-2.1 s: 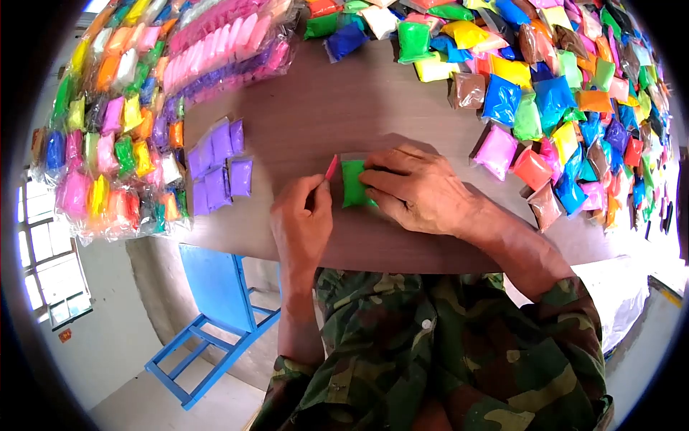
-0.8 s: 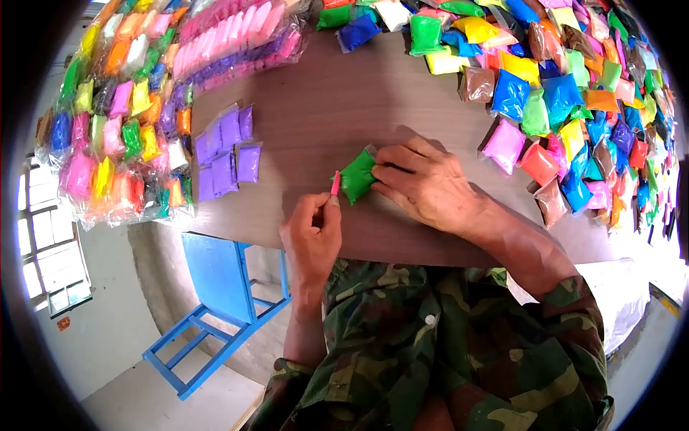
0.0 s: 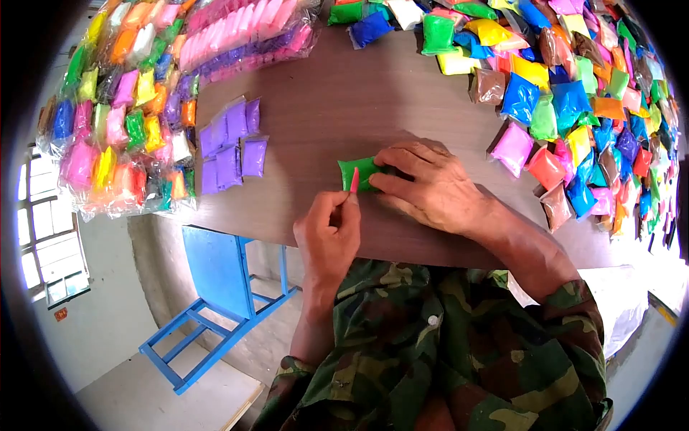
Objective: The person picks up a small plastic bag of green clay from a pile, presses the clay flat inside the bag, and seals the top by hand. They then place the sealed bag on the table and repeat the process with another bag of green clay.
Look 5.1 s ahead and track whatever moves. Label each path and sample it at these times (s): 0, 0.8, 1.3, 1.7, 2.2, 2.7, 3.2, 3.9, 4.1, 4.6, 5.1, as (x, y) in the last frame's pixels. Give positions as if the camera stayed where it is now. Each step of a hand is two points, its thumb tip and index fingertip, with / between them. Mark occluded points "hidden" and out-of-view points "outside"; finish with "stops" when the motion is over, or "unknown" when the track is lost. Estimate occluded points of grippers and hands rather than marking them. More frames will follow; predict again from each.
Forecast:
small bag of green clay: (361, 175) (367, 173) (362, 171) (372, 163) (299, 110) (325, 113) (319, 110) (311, 107) stops
pink plastic sculpting knife: (353, 189) (364, 162) (307, 178) hidden hidden hidden hidden (304, 194) stops
small bag of green clay: (346, 13) (346, 13) (346, 13) (346, 13) (346, 13) (346, 13) (358, 17) (395, 118) (386, 143) (395, 160) (399, 164)
left hand: (348, 199)/(344, 199) (356, 168)/(350, 175) (305, 188)/(299, 182) (359, 182)/(364, 154) (312, 113)/(295, 93) (351, 83)/(338, 65) (373, 15)/(353, 13) (394, 111)/(373, 106) (381, 135)/(362, 126) (397, 164)/(392, 157) (405, 173)/(400, 164)
right hand: (391, 198)/(382, 182) (393, 200)/(384, 184) (395, 195)/(390, 179) (402, 178)/(394, 165) (403, 164)/(403, 156) (403, 164)/(405, 157) (407, 161)/(411, 153) (424, 131)/(425, 118) (412, 150)/(411, 128) (407, 154)/(403, 150) (410, 149)/(404, 149)

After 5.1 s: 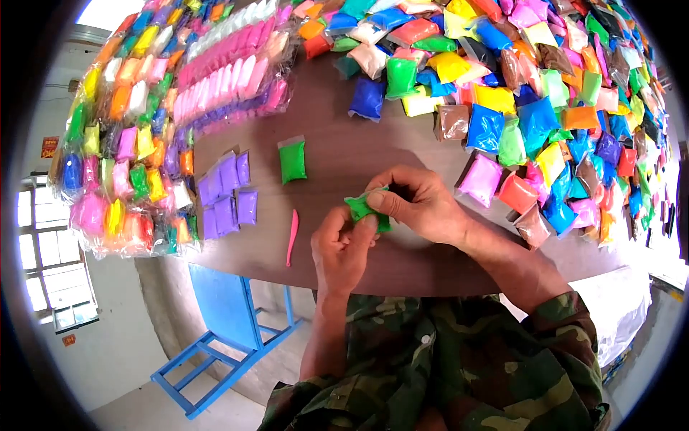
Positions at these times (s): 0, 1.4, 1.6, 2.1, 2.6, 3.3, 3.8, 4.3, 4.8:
small bag of green clay: (368, 211) (344, 194) (363, 186) (374, 190) (369, 199) (365, 203) (357, 196) (355, 188) (361, 186)
left hand: (373, 220)/(369, 211) (358, 207)/(350, 203) (364, 207)/(348, 195) (372, 210)/(363, 198) (364, 205)/(360, 201) (348, 200)/(349, 193) (349, 206)/(342, 195) (349, 209)/(342, 189) (349, 207)/(351, 194)
right hand: (372, 200)/(368, 199) (381, 183)/(379, 174) (368, 207)/(370, 176) (383, 186)/(371, 172) (375, 196)/(365, 184) (375, 200)/(368, 190) (378, 196)/(373, 184) (382, 197)/(378, 182) (385, 199)/(386, 182)

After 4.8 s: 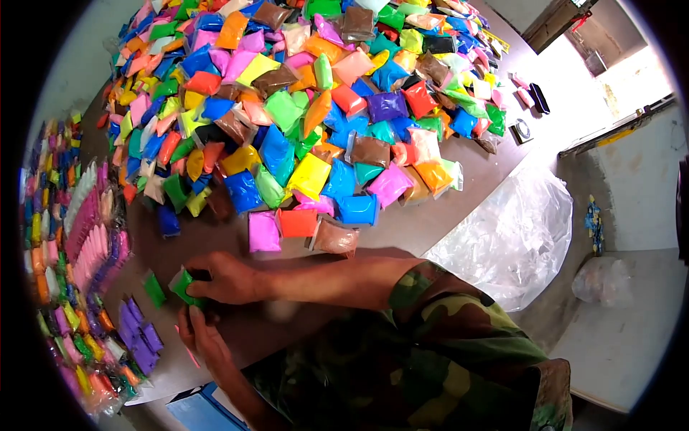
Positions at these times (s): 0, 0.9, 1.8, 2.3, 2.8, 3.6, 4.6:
left hand: (190, 308)/(189, 297) (179, 306)/(183, 296) (196, 300)/(194, 297) (200, 299)/(196, 294) (205, 301)/(201, 294) (189, 301)/(190, 295) (197, 299)/(198, 297)

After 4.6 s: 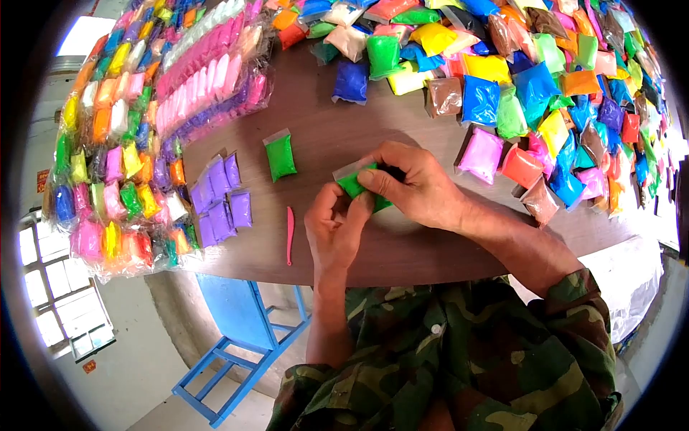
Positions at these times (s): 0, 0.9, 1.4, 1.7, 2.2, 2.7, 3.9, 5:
small bag of green clay: (362, 185) (365, 193) (364, 191) (352, 186) (346, 128) (353, 104) (353, 99) (352, 87)
left hand: (364, 193)/(362, 190) (360, 193)/(361, 193) (375, 201)/(369, 190) (366, 205)/(359, 190) (323, 124)/(334, 130) (343, 93)/(349, 101) (351, 99)/(353, 108) (342, 100)/(348, 101)
right hand: (366, 178)/(364, 174) (368, 173)/(366, 171) (367, 171)/(365, 172) (360, 187)/(358, 182) (357, 120)/(348, 118) (360, 92)/(360, 100) (362, 80)/(366, 103) (358, 84)/(367, 101)

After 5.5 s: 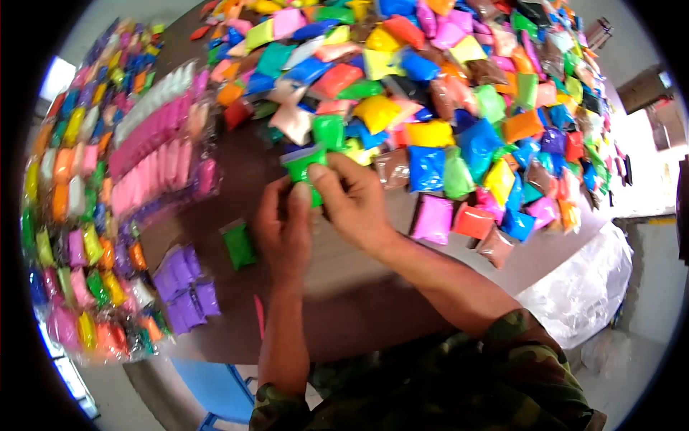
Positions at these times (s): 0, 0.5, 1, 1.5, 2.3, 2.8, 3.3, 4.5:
small bag of green clay: (306, 175) (305, 182) (300, 187) (304, 191) (304, 197) (305, 197) (305, 191) (309, 168)
right hand: (311, 172)/(312, 183) (309, 177)/(304, 183) (302, 183)/(301, 184) (307, 179)/(306, 184) (308, 182)/(306, 179) (309, 180)/(305, 174) (312, 171)/(307, 165) (311, 172)/(309, 173)

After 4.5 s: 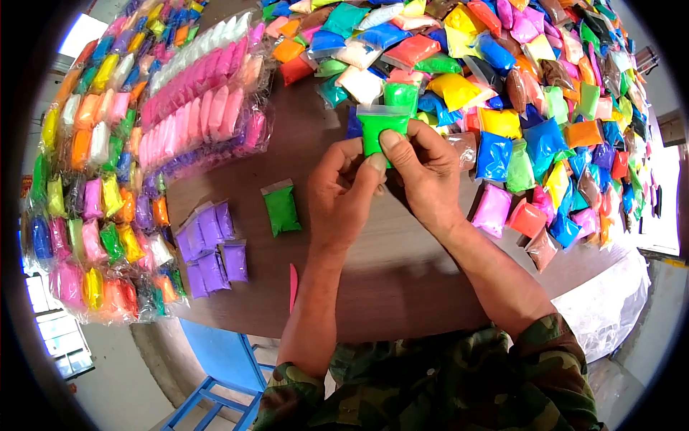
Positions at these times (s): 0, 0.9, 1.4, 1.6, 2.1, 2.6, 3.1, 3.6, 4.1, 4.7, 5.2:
small bag of green clay: (382, 134) (376, 138) (373, 146) (370, 150) (369, 157) (365, 159) (369, 156) (371, 153) (374, 147) (385, 142) (385, 144)
left hand: (378, 158)/(377, 150) (370, 150)/(372, 145) (365, 149)/(367, 148) (363, 151)/(363, 150) (361, 151)/(364, 152) (354, 148)/(359, 149) (361, 153)/(361, 148) (370, 154)/(366, 152) (369, 153)/(373, 154) (380, 157)/(381, 153) (380, 156)/(382, 152)
right hand: (387, 138)/(382, 139) (381, 140)/(376, 143) (377, 147)/(375, 148) (376, 148)/(377, 153) (378, 148)/(375, 153) (373, 153)/(369, 152) (377, 146)/(375, 148) (380, 144)/(376, 144) (384, 138)/(379, 143) (391, 132)/(384, 134) (396, 133)/(385, 132)

